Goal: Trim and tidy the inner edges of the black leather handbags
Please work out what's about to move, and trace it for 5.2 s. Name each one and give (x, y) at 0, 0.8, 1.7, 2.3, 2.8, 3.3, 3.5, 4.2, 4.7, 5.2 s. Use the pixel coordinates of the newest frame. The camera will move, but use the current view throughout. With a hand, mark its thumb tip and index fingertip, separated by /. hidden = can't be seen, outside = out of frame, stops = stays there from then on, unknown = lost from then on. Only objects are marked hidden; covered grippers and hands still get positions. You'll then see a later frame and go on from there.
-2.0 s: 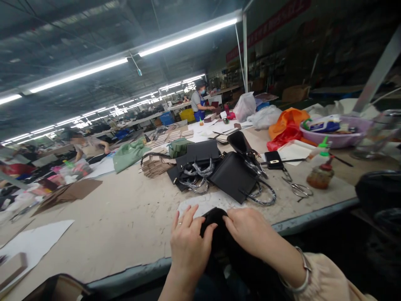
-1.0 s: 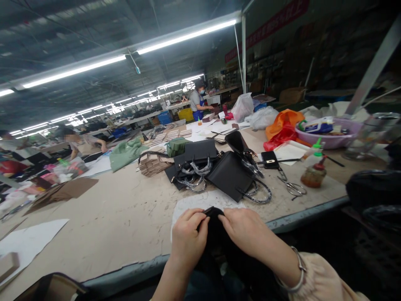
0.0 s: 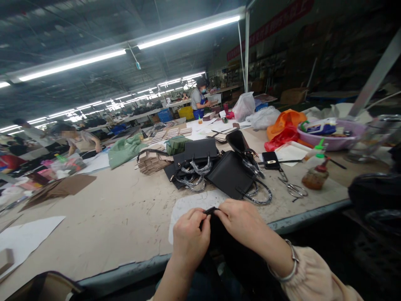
black leather handbag: (234, 261) (234, 261) (231, 261) (230, 261) (229, 262) (227, 262) (226, 263) (224, 262) stops
left hand: (206, 217)/(208, 220) (204, 218)/(209, 223) (204, 220)/(205, 217) (202, 218)/(207, 218) (203, 220)/(207, 222) (202, 224)/(203, 221) (201, 224)/(198, 215) (200, 219)/(202, 212) stops
right hand: (218, 209)/(222, 217) (217, 214)/(210, 205) (213, 211)/(211, 213) (214, 211)/(209, 210) (209, 214)/(210, 218) (210, 217)/(209, 220) (209, 216)/(210, 220) (207, 213)/(209, 216) stops

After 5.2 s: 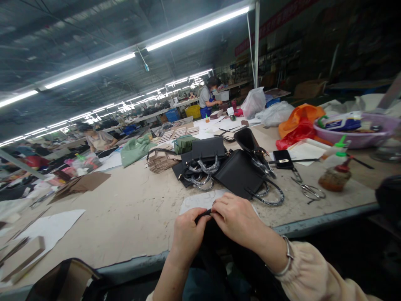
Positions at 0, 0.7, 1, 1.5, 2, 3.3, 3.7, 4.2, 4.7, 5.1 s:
right hand: (215, 211)/(216, 216) (215, 212)/(214, 217) (215, 212)/(214, 217) (216, 213)/(212, 214) (219, 214)/(210, 200) (215, 208)/(212, 209) (215, 209)/(212, 210) (215, 208)/(211, 208) stops

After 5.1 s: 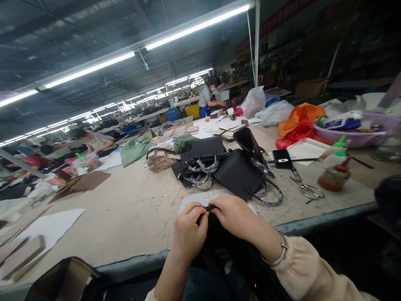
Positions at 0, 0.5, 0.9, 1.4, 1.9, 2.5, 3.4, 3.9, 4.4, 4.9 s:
right hand: (214, 209)/(209, 207) (213, 209)/(208, 207) (213, 209)/(208, 208) (214, 209)/(210, 209) (214, 210)/(211, 211) stops

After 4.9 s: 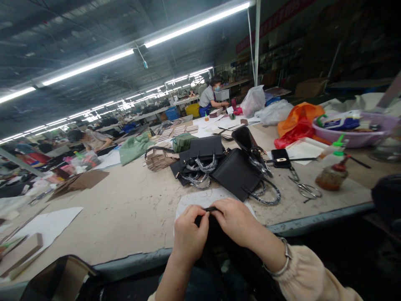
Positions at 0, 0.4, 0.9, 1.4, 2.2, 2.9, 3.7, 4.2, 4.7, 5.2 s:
black leather handbag: (232, 260) (233, 260) (235, 259) (234, 261) (232, 267) (218, 260) (212, 261) (212, 241) (214, 239) (214, 237)
left hand: (204, 214)/(207, 216) (206, 214)/(208, 216) (206, 214)/(209, 216) (206, 215)/(209, 217) (202, 216)/(204, 219) (193, 210)/(195, 206) (180, 214)/(180, 220) (185, 209)/(182, 221) (191, 211)/(188, 220) (192, 206)/(189, 217)
right hand: (215, 211)/(209, 211) (216, 210)/(211, 211) (217, 210)/(213, 213) (216, 211)/(214, 214) (213, 212)/(212, 216) (202, 204)/(206, 208) (199, 206)/(204, 209) (205, 201)/(199, 203) (209, 203)/(205, 205) (208, 201)/(207, 207)

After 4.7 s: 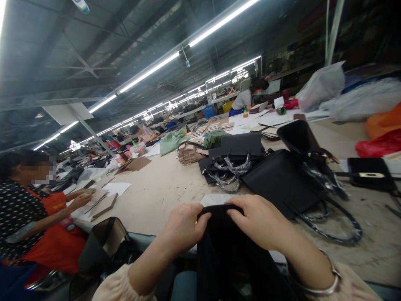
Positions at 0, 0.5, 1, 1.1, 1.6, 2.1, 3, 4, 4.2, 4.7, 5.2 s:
black leather handbag: (232, 258) (232, 255) (234, 254) (234, 252) (237, 249) (239, 247) (237, 242) (234, 241) (233, 241) (236, 242) (239, 244)
left hand: (209, 213)/(204, 222) (211, 208)/(206, 219) (214, 209)/(213, 216) (217, 211)/(214, 217) (220, 207)/(218, 213) (223, 204)/(225, 208) (224, 202)/(225, 207) (225, 203)/(224, 201) (225, 205)/(226, 200) (227, 205)/(227, 201) (225, 202)/(228, 204)
right hand: (231, 209)/(226, 210) (231, 208)/(229, 215) (232, 208)/(227, 208) (233, 207)/(226, 207) (232, 204)/(226, 205) (233, 202)/(228, 205) (232, 200)/(228, 206) (230, 199)/(226, 203) (230, 200)/(226, 202) (232, 200)/(228, 203) (234, 202)/(230, 203)

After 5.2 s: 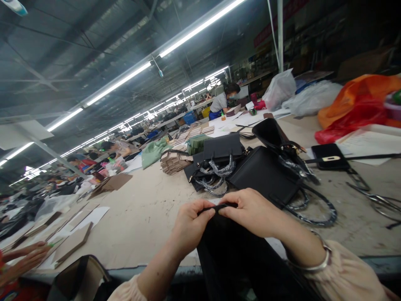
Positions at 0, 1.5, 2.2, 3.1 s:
black leather handbag: (234, 257) (247, 260) stops
left hand: (214, 211)/(218, 212) (216, 198)/(215, 210) (211, 208)/(213, 208) (212, 212)/(213, 206)
right hand: (223, 209)/(219, 211) (231, 202)/(221, 202) (229, 197)/(220, 199) (231, 195)/(222, 197)

